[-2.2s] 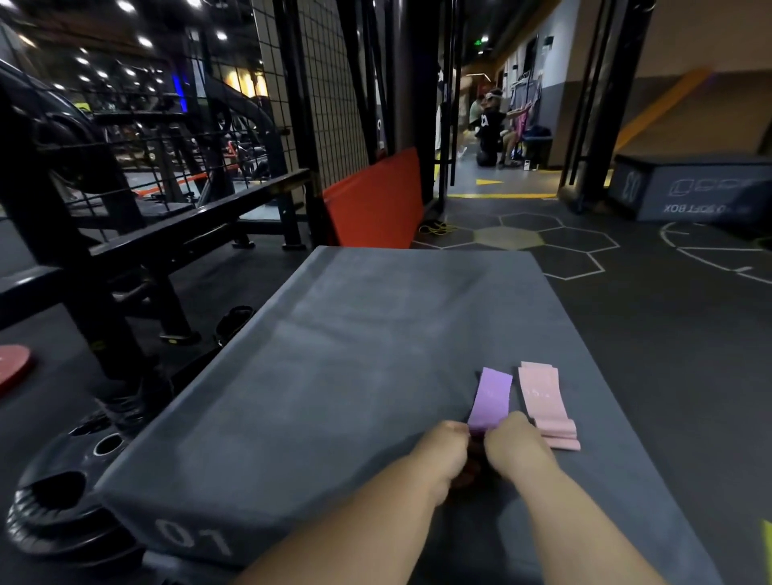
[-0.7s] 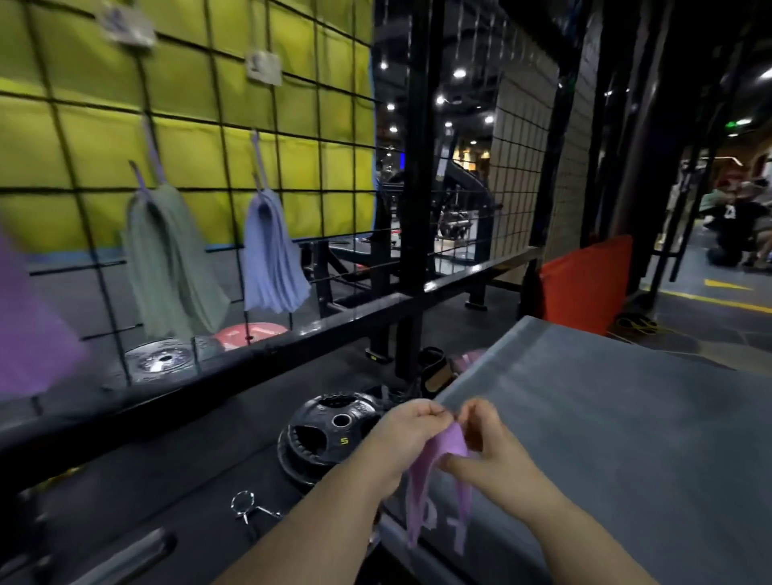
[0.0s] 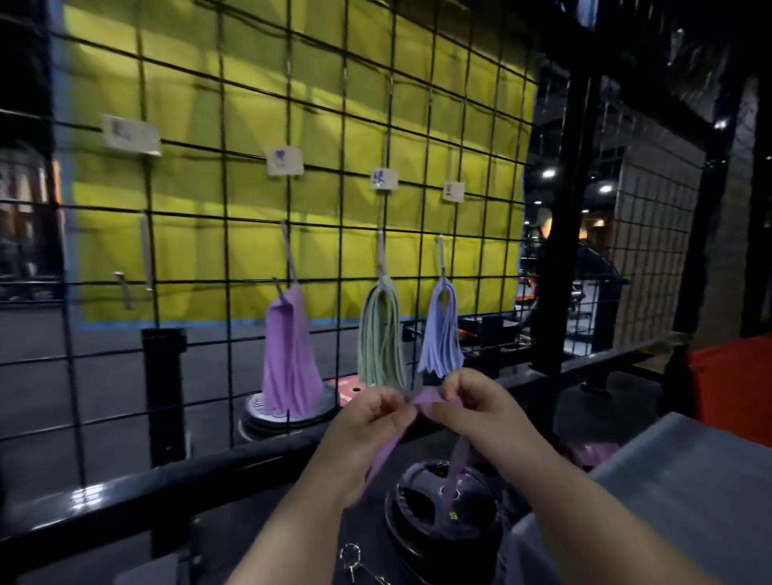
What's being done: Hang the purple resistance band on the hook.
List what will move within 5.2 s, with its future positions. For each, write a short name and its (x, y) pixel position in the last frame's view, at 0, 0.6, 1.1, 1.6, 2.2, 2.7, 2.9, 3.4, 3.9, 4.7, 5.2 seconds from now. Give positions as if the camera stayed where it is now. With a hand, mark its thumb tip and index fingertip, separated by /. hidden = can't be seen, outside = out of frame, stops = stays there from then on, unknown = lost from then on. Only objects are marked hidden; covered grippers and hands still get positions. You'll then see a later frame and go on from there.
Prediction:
purple resistance band: (425, 400) (283, 276) (294, 284) (315, 344) (289, 348) (276, 351) (286, 356) (286, 347) (297, 349) (307, 338) (311, 347)
left hand: (412, 413)/(407, 415) (253, 288)/(261, 275) (259, 291)/(272, 277) (284, 323)/(286, 283) (275, 271)/(292, 274) (266, 256)/(282, 273) (265, 253)/(281, 280) (253, 240)/(267, 271) (258, 250)/(278, 275) (318, 372)/(324, 377) (321, 393)/(325, 403)
right hand: (425, 410)/(453, 408) (296, 293)/(288, 276) (303, 289)/(296, 285) (308, 310)/(311, 314) (307, 284)/(293, 289) (290, 297)/(260, 297) (292, 306)/(263, 305) (286, 301)/(269, 314) (291, 314)/(277, 321) (324, 383)/(305, 387) (329, 393)/(325, 411)

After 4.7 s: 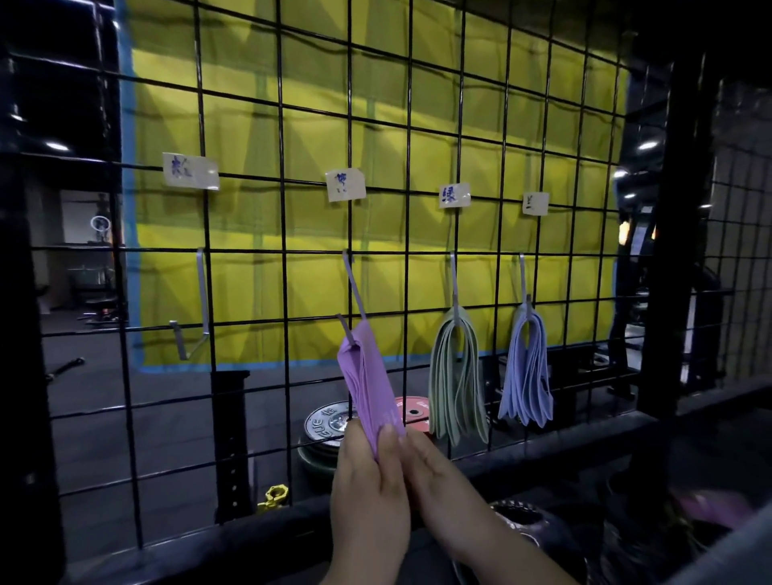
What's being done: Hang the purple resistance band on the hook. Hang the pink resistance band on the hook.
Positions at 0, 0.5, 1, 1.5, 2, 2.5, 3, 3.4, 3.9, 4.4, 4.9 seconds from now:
purple resistance band: (372, 384) (375, 391) (374, 392) (356, 400) stops
left hand: (386, 424)/(392, 431) (389, 453)/(394, 461) (382, 446)/(392, 466) (410, 474)/(422, 503) outside outside unknown
right hand: (393, 437)/(369, 438) (397, 447)/(393, 467) (395, 445)/(397, 473) (432, 478)/(429, 509) outside outside unknown

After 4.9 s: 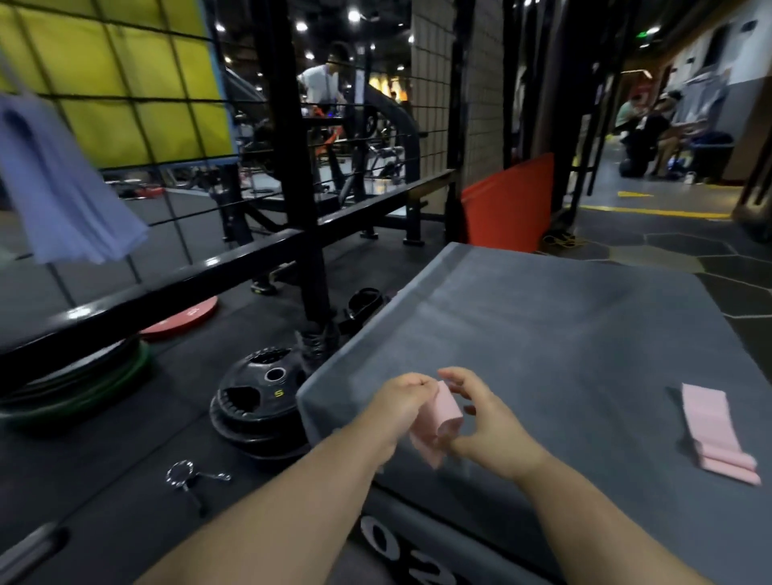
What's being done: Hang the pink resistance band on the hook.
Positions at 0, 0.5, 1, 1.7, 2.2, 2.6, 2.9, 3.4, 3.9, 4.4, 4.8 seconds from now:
pink resistance band: (439, 420) (352, 420) (151, 400) outside hidden hidden hidden hidden hidden hidden hidden
left hand: (434, 380)/(442, 385) (348, 399)/(351, 392) (170, 399)/(160, 360) outside unknown
right hand: (438, 440)/(436, 374) (336, 434)/(372, 400) (139, 377)/(218, 359) outside unknown

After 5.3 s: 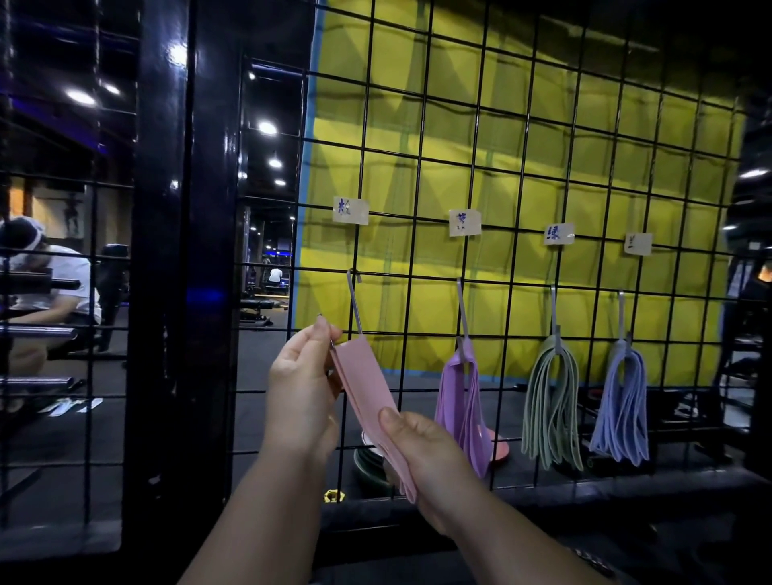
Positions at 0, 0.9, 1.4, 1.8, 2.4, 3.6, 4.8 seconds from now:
pink resistance band: (369, 404) (371, 390) (371, 397) (378, 405) (352, 418) stops
left hand: (323, 317)/(341, 336) (381, 409)/(376, 420) (382, 442)/(390, 462) (398, 469)/(414, 479) (616, 547)/(621, 580) unknown
right hand: (375, 409)/(364, 431) (392, 427)/(368, 447) (393, 446)/(391, 477) (408, 461)/(408, 492) (610, 538)/(615, 576) unknown

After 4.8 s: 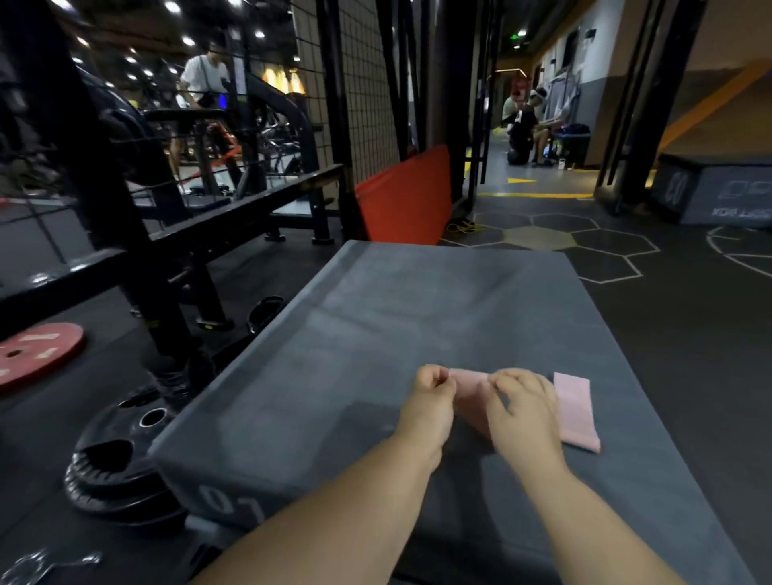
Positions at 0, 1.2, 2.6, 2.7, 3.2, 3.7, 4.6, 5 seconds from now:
pink resistance band: (470, 394) outside hidden hidden hidden hidden hidden hidden
left hand: (447, 377)/(450, 371) outside unknown
right hand: (488, 385)/(483, 389) outside unknown

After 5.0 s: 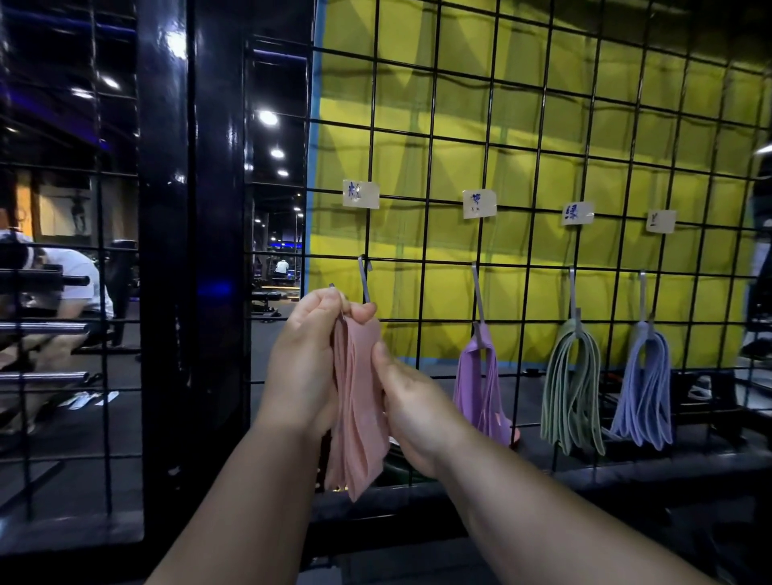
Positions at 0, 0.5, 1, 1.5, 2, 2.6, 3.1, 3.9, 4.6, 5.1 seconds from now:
pink resistance band: (359, 404) (376, 399) (364, 380) (372, 384) (379, 395) (391, 415) hidden hidden hidden hidden
left hand: (337, 294)/(353, 310) (343, 302)/(362, 320) (374, 410)/(360, 401) (377, 426)/(380, 440) (408, 456)/(413, 474) outside outside unknown
right hand: (370, 341)/(339, 348) (371, 368)/(359, 379) (377, 436)/(355, 460) (386, 439)/(364, 453) (416, 453)/(415, 486) (725, 570)/outside outside unknown

